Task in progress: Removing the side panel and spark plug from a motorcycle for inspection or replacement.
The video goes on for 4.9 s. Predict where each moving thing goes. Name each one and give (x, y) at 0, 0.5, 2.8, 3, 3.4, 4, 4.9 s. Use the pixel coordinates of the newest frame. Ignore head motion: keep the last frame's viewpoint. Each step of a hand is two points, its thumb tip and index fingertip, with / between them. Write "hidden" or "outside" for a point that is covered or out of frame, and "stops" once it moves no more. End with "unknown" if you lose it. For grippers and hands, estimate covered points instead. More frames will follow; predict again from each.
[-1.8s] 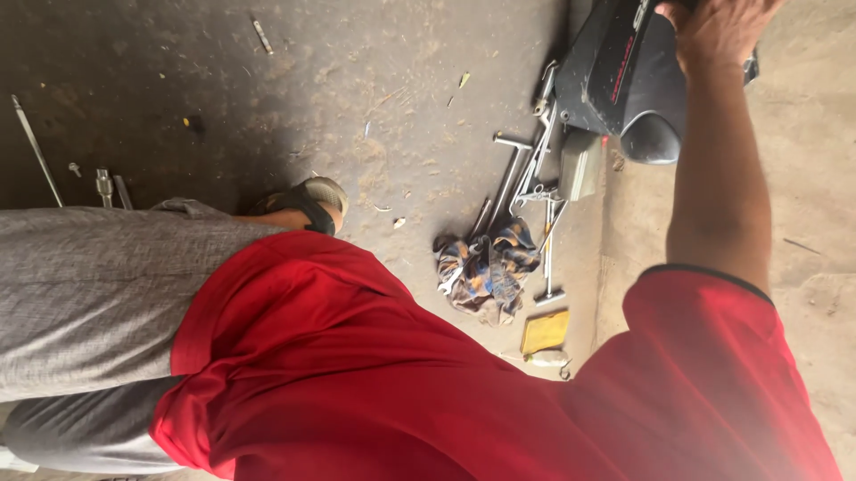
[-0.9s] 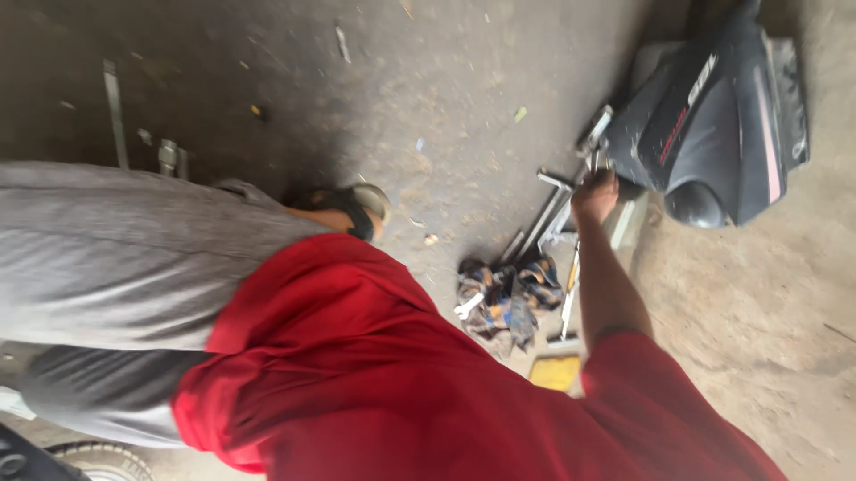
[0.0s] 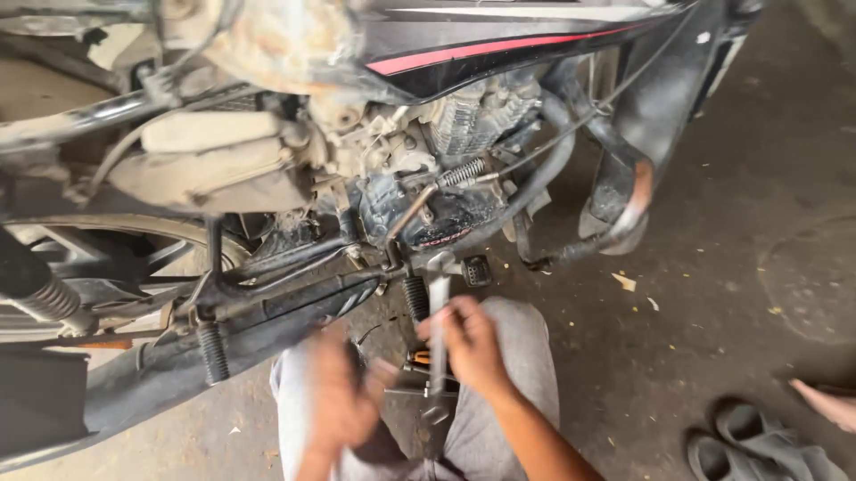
silver double-ended ring spanner: (437, 341) (427, 225) (348, 347) (365, 322) (384, 307) (457, 215) (500, 249)
black spark plug cap: hidden (510, 98) hidden (543, 94) (520, 86) hidden hidden
left hand: (375, 358)/(336, 326) (457, 213)/(450, 171) (380, 334)/(386, 324) (397, 306)/(396, 302) (412, 293)/(410, 297) (464, 193)/(480, 194) (498, 251)/(519, 247)
right hand: (446, 310)/(440, 311) (496, 100)/(509, 87) unknown

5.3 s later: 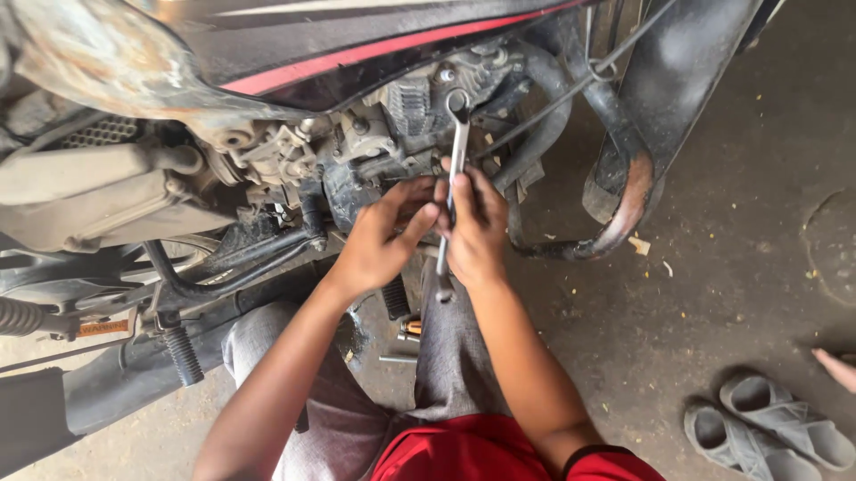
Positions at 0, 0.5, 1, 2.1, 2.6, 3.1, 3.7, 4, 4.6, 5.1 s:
silver double-ended ring spanner: (452, 196) (424, 165) (451, 161) (475, 219) (453, 169) (425, 164) (483, 157) (463, 159) (405, 149) (488, 167)
left hand: (435, 213)/(431, 185) (407, 192)/(412, 212) (447, 196)/(464, 224) (445, 179)/(471, 139) (466, 135)/(459, 132) (436, 123)/(432, 130) (459, 111)/(484, 131) (453, 106)/(476, 131) (431, 85)/(436, 131) (434, 199)/(446, 195)
right hand: (458, 181)/(443, 167) (435, 130)/(421, 123) (454, 116)/(446, 148) (477, 221)/(470, 198) (456, 168)/(446, 147) (430, 149)/(420, 134) (476, 137)/(457, 142) (463, 130)/(439, 142) (405, 132)/(392, 124) (486, 148)/(471, 166)

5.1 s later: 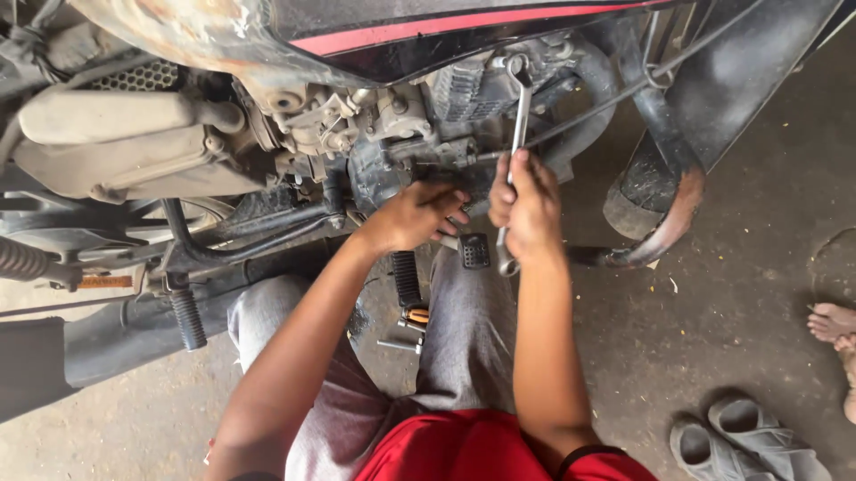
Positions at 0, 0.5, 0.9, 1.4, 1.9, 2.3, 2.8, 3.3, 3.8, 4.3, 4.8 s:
silver double-ended ring spanner: (514, 167) (461, 151) (472, 150) (506, 165) (456, 158) (471, 151) (468, 157) (444, 147) (466, 158) (513, 159) (432, 146)
left hand: (454, 193)/(465, 190) (426, 221)/(433, 215) (439, 240)/(440, 219) (427, 233)/(424, 214) (401, 233)/(405, 211) (410, 226)/(403, 214) (409, 230)/(405, 215) (398, 235)/(405, 215) (408, 234)/(402, 220) stops
right hand: (515, 147)/(496, 163) (473, 136)/(452, 134) (485, 138)/(464, 138) (517, 138)/(496, 155) (484, 125)/(462, 127) (495, 116)/(477, 122) (491, 121)/(471, 123) (477, 108)/(459, 116) (489, 121)/(467, 126) (514, 114)/(498, 132) (468, 106)/(449, 110)

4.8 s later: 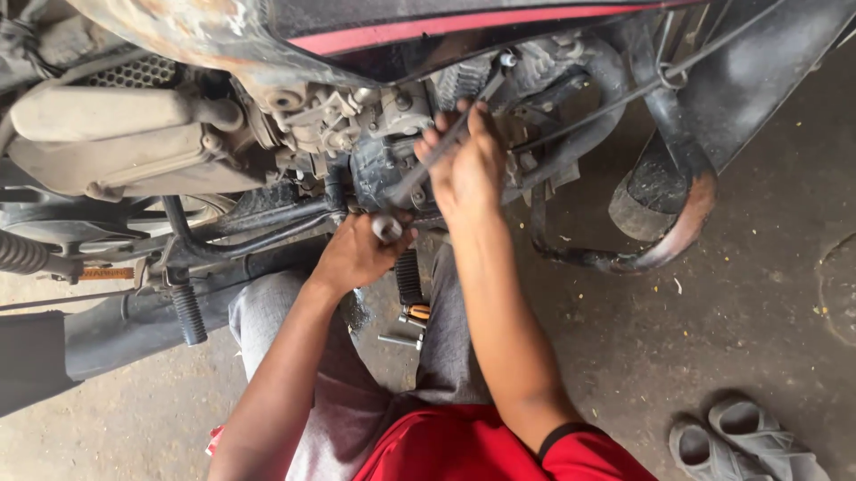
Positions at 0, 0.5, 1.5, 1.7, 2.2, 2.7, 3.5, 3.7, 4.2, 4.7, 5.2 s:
silver double-ended ring spanner: (444, 144) (518, 169) (423, 221) (422, 225) (424, 232) stops
left hand: (413, 233)/(407, 219) (429, 234)/(423, 214) (433, 231)/(425, 250) (432, 232)/(427, 246) (436, 237)/(426, 256) (435, 241)/(429, 252) (436, 239)/(418, 264) stops
right hand: (482, 103)/(462, 107) (541, 143)/(512, 157) (497, 59)/(506, 48) (496, 59)/(507, 46) (499, 59)/(514, 65) (496, 63)/(514, 54) (514, 81)/(508, 54) (495, 60)/(513, 61) (511, 81)/(511, 57) (500, 60)/(515, 59) (494, 55)/(512, 55)

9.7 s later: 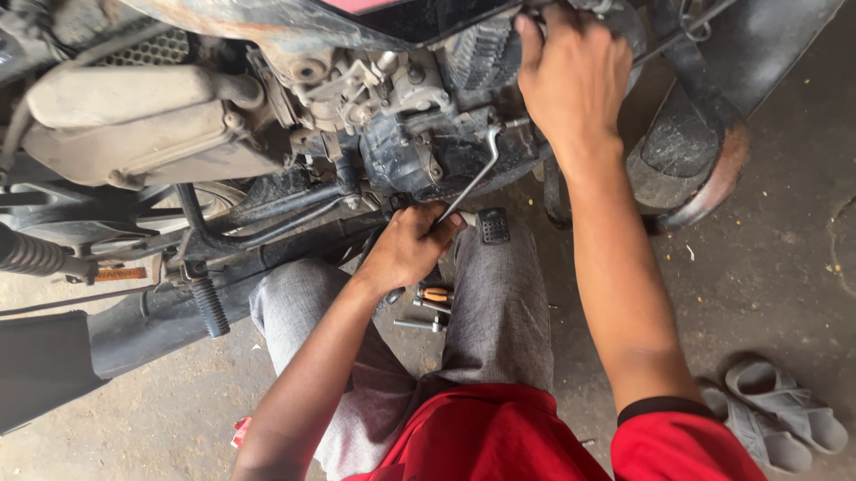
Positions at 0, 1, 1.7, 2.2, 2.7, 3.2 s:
right hand: (525, 21)/(545, 17) (527, 21)/(541, 19) (537, 38)/(539, 4) (534, 21)/(544, 12) (532, 14)/(547, 7) (535, 21)/(550, 4)

